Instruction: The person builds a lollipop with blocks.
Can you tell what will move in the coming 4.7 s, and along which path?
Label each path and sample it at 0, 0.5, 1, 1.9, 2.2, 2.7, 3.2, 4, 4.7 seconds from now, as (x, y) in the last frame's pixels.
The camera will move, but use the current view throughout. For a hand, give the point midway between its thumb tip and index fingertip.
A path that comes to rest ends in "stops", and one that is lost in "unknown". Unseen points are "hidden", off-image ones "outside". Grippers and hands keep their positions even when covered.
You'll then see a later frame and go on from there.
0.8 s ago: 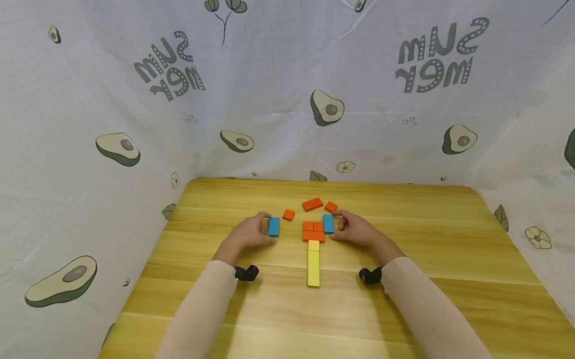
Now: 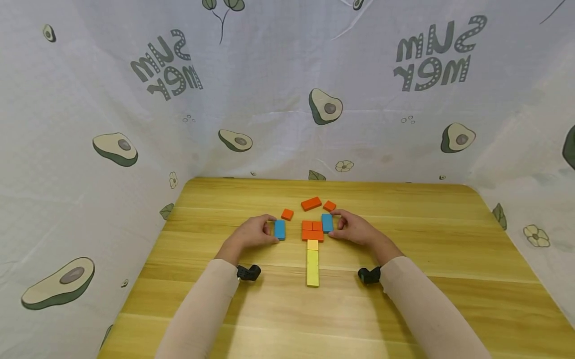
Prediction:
blue rectangular block: (280, 229) (289, 231) (294, 224) stops
left hand: (288, 232) (297, 233) (302, 226) stops

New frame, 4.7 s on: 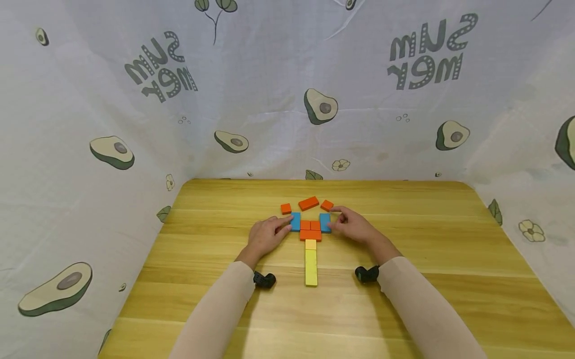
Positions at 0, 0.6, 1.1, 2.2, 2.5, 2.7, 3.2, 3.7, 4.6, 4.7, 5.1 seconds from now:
small orange square block: (327, 205) (327, 205) (325, 205) (324, 203) (318, 206) (312, 209) (305, 213) stops
right hand: (340, 218) (345, 205) (339, 204) (338, 205) (332, 207) (326, 211) (319, 216) (318, 215) (338, 212) (340, 215) (339, 220)

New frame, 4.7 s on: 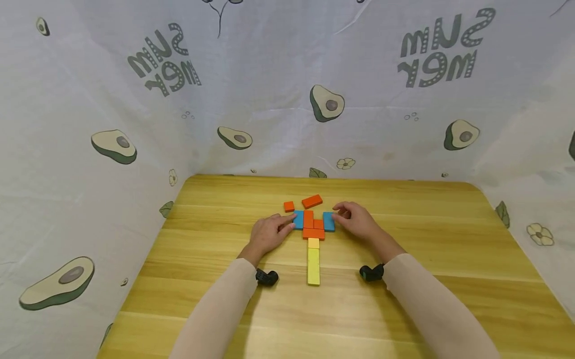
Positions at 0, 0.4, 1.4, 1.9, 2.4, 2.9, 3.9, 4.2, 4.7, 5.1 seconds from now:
small orange square block: (288, 206) (288, 206) (288, 206) (289, 206) (288, 205) (300, 204) (316, 213) stops
left hand: (307, 221) (307, 221) (301, 210) (297, 207) (296, 207) (309, 207) (325, 215) stops

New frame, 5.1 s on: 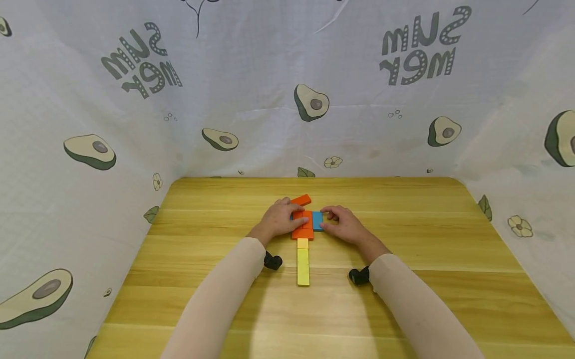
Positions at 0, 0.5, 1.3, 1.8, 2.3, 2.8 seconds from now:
left hand: (317, 216) (315, 213) (305, 201) stops

